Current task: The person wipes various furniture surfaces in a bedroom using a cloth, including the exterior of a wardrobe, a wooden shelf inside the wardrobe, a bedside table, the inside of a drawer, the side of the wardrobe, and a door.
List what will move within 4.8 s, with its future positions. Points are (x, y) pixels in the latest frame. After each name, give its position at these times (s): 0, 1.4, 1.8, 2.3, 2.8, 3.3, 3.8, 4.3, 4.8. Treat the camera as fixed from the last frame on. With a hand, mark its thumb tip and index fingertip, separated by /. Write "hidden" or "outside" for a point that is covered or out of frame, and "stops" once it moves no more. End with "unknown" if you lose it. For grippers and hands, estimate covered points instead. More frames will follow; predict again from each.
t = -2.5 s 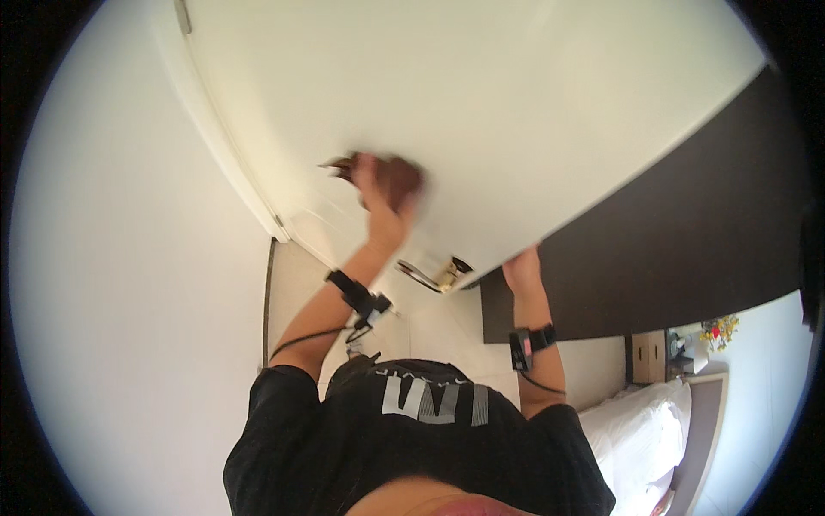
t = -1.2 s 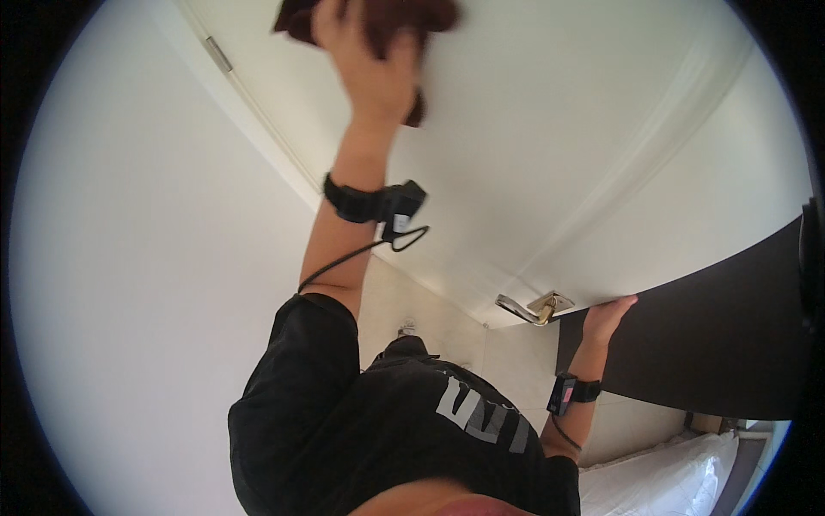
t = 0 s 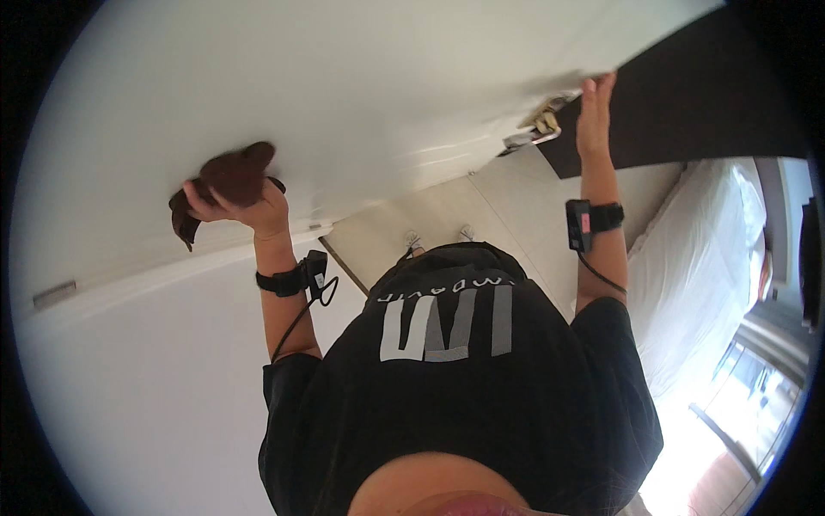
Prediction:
brown cloth: (227, 181) (534, 17) outside hidden hidden hidden (95, 313) (166, 266) (322, 110)
white door with metal handle: (335, 110) (230, 37) (176, 101) stops
left hand: (245, 166)/(200, 175) (460, 101)/(459, 42) (446, 126)/(456, 97) (425, 111)/(427, 82) (399, 106)/(401, 75) (197, 244)/(188, 236) (189, 318)/(184, 313) (194, 305)/(190, 299) (200, 302)/(199, 292)
right hand: (590, 77)/(608, 61) (519, 51)/(533, 19) outside unknown

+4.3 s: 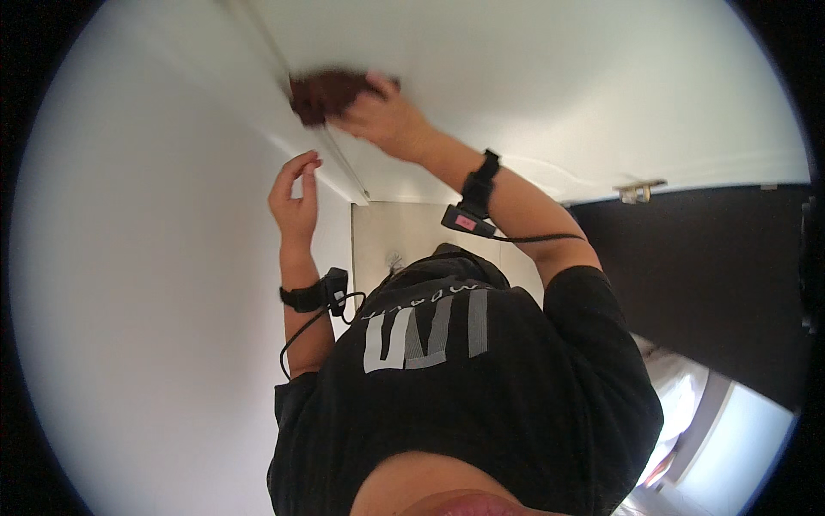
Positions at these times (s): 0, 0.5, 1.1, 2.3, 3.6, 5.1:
brown cloth: (333, 95) (558, 154) (509, 175) (555, 202) (519, 179) (424, 179)
left hand: (310, 164)/(313, 154) (330, 170)/(336, 159) (422, 192)/(430, 187) (466, 230)/(473, 229) (340, 202)/(341, 185) (405, 170)/(393, 172)
right hand: (360, 124)/(336, 117) (533, 162)/(556, 161) (505, 173)/(518, 180) (556, 199)/(553, 202) (484, 166)/(519, 172) (619, 202)/(632, 192)

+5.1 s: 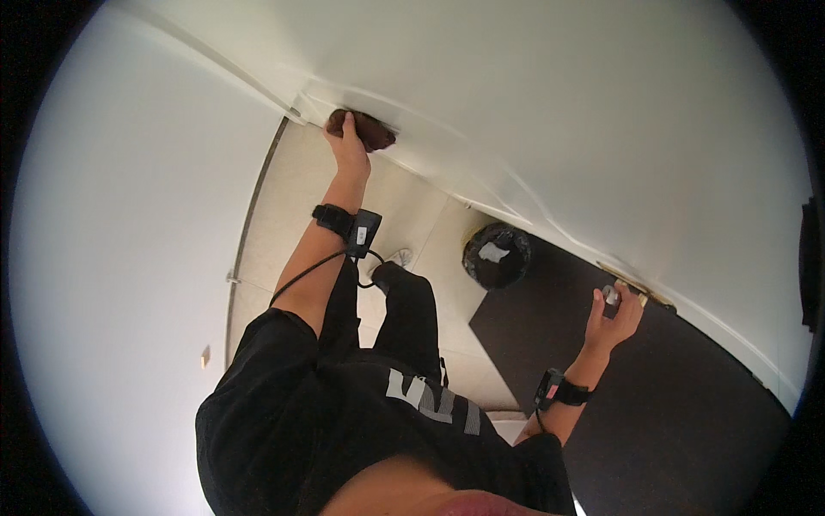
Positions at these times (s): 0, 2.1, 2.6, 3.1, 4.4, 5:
brown cloth: (363, 129) (443, 165) (373, 134) (428, 165) (438, 182) (435, 181)
left hand: (343, 107)/(332, 105) (446, 184)/(454, 168) (393, 131)/(357, 125) (450, 173)/(429, 164) (357, 175)/(366, 166) (307, 174)/(310, 164)

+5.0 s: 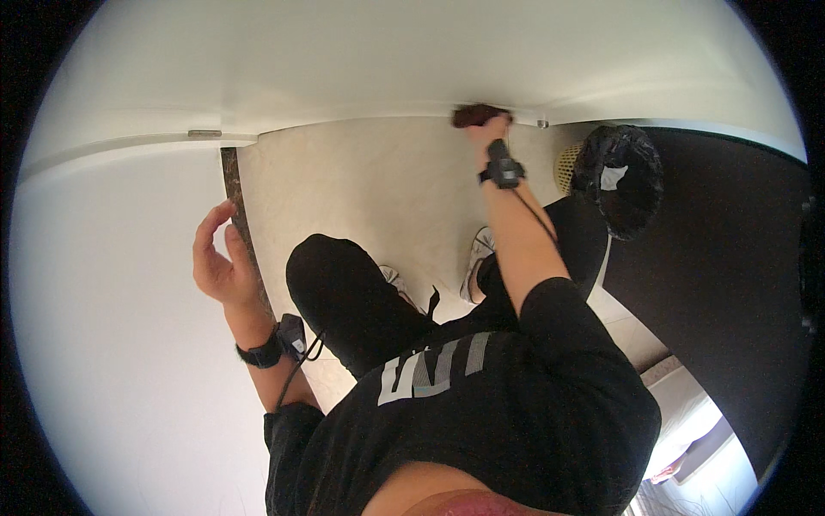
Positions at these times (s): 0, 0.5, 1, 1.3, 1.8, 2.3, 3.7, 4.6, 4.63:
brown cloth: (480, 116) (449, 105) (363, 89) (311, 94) (392, 99) (234, 115) (526, 106) hidden hidden
left hand: (230, 219)/(220, 201) (216, 234)/(213, 218) (360, 87)/(356, 70) (294, 92)/(287, 88) (392, 92)/(375, 89) (236, 102)/(226, 113) (502, 84)/(517, 80) unknown
right hand: (471, 107)/(488, 98) (486, 91)/(475, 81) (441, 97)/(408, 86) (748, 173)/(740, 153) (764, 152)/(750, 125) (765, 148)/(751, 122) (734, 123)/(732, 128) unknown

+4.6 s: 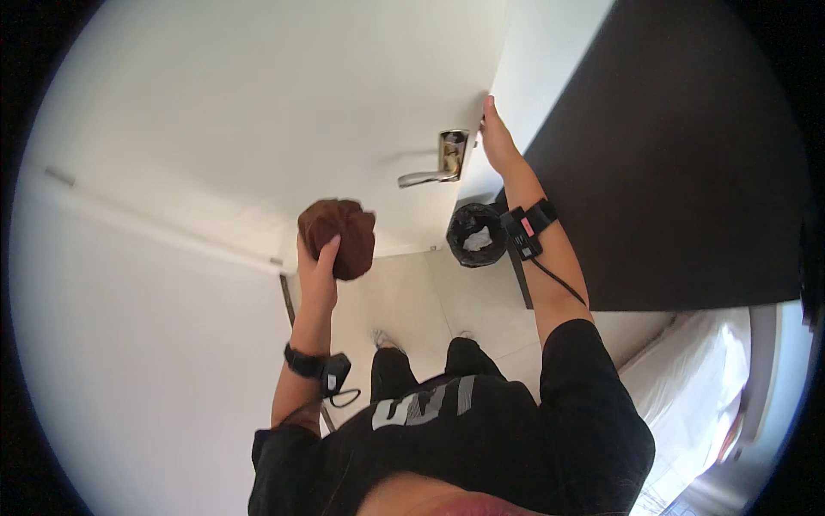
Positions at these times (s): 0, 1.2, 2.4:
brown cloth: (339, 236) (414, 243) (379, 381)
white door with metal handle: (303, 110) (320, 73) (235, 316)
left hand: (333, 232)/(319, 209) (414, 267)/(411, 242) (371, 374)/(341, 364)
right hand: (486, 94)/(474, 89) (447, 209)/(444, 186) (395, 338)/(361, 342)

